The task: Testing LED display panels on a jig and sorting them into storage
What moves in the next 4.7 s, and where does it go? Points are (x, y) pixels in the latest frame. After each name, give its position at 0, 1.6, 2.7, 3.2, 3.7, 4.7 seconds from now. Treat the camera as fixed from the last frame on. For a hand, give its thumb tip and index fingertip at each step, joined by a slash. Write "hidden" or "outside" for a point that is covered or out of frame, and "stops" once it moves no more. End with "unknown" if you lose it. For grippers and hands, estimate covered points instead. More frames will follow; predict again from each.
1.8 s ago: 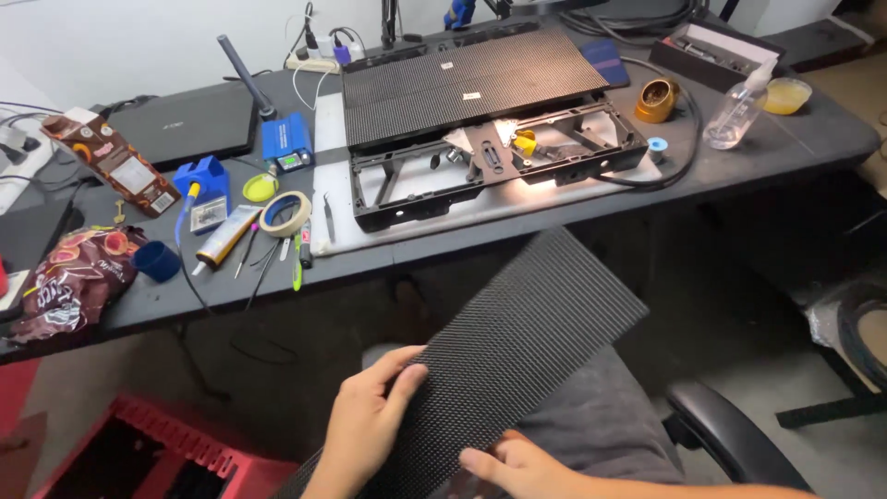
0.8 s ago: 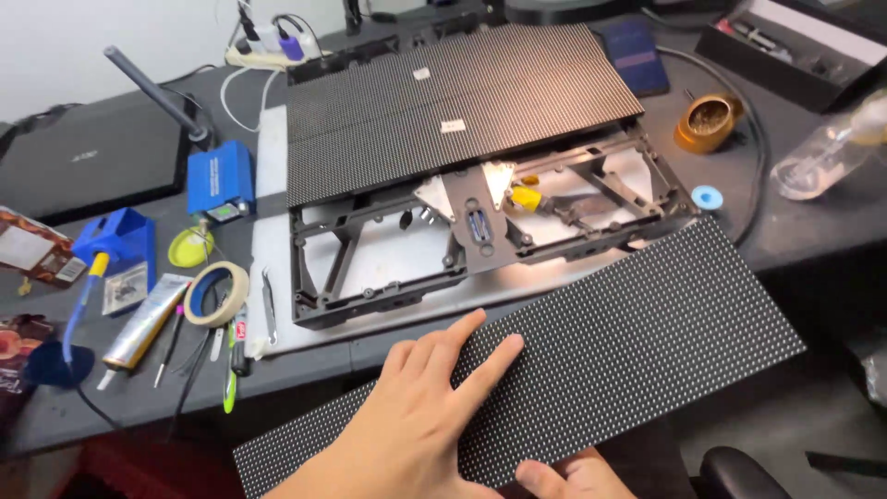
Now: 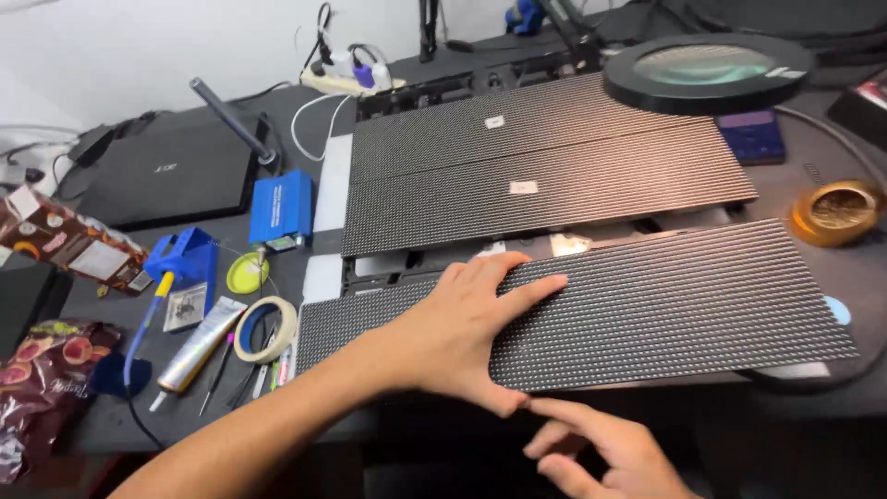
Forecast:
black LED display panel: (568, 315) (526, 316) stops
metal tweezers: hidden (295, 342) (498, 197) (507, 193) (509, 201) (515, 199)
left hand: (522, 410)/(561, 280) (291, 359)/(281, 366) (494, 198)/(495, 199) (501, 194)/(502, 196) (524, 203)/(532, 193) (525, 204)/(539, 195)
right hand: (545, 462)/(531, 405) (586, 357)/(563, 316) (578, 363)/(570, 299) (584, 365)/(575, 301) (581, 366)/(573, 303) (588, 367)/(583, 307)

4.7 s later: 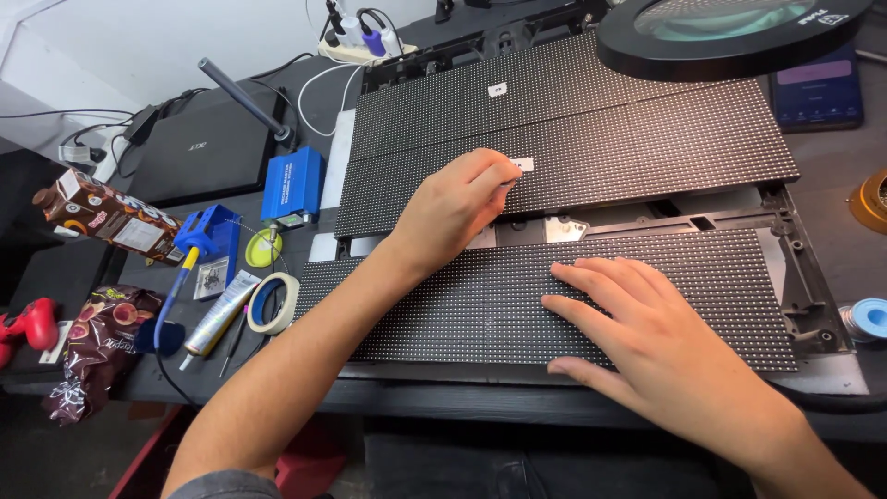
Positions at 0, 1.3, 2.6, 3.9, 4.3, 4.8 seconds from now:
metal tweezers: (499, 182) (503, 173) (481, 157) (482, 95) stops
white marked tape label: (523, 165) (526, 162) (537, 169) (569, 299) stops
left hand: (503, 188)/(515, 178) (510, 174)/(517, 168) (508, 170)/(509, 164) (493, 96)/(497, 88) stops
right hand: (550, 369)/(550, 304) (554, 367)/(551, 301) (572, 328)/(580, 260) (583, 299)/(594, 303) stops

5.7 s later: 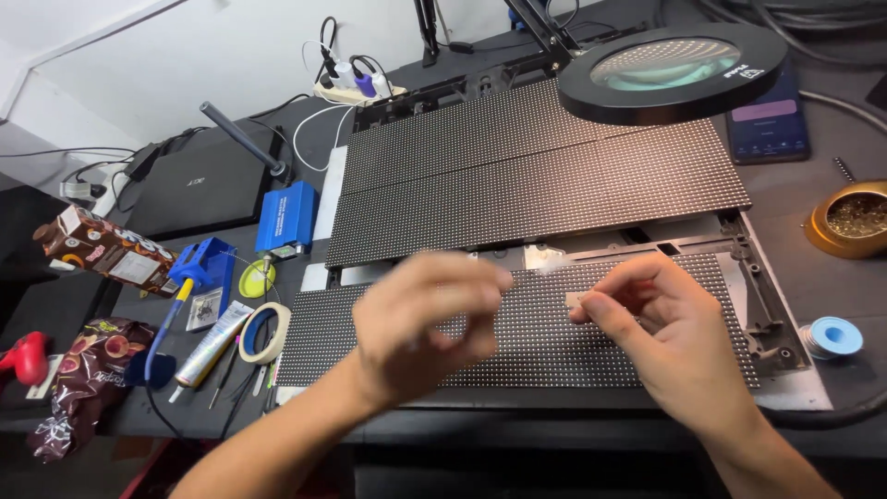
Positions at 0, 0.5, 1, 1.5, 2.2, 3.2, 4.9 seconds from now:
black LED display panel: (506, 328) (506, 328) (506, 328) (506, 328) (506, 328) (506, 328) (454, 344)
metal tweezers: (485, 252) (515, 397) (511, 430) (474, 453) outside hidden hidden
white marked tape label: (575, 301) (558, 323) (555, 346) (560, 340) outside hidden hidden
small white marked tape label: (552, 263) (563, 334) (559, 358) hidden hidden hidden hidden
left hand: (494, 315)/(494, 297) (520, 417)/(512, 419) (514, 459)/(516, 431) (493, 440)/(489, 442) outside outside (300, 409)/(267, 331)
right hand: (584, 303)/(593, 296) (580, 324)/(572, 322) (577, 344)/(562, 342) (563, 353)/(560, 346) outside/(462, 498) outside/(408, 477) unknown

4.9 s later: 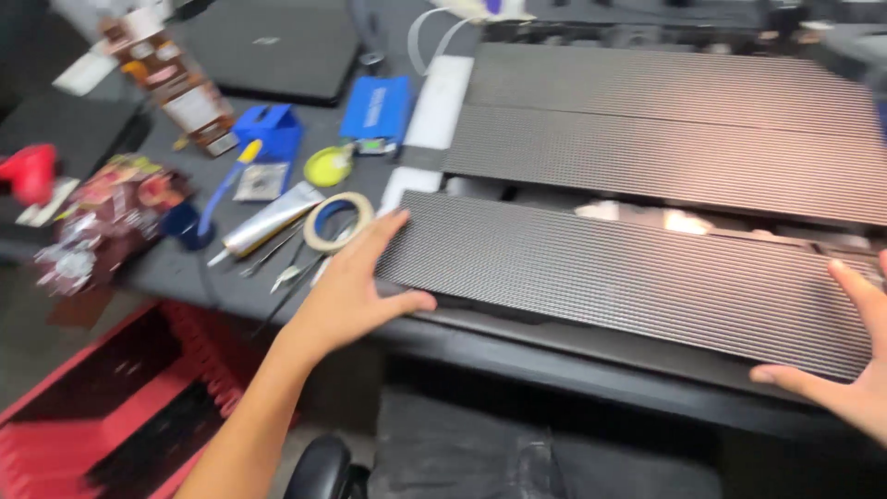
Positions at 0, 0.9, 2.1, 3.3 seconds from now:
black LED display panel: (617, 281) (636, 274) (653, 280) (602, 270)
left hand: (429, 305)/(404, 215) (457, 297)/(441, 209) (475, 302)/(463, 223) (613, 305)/(631, 269)

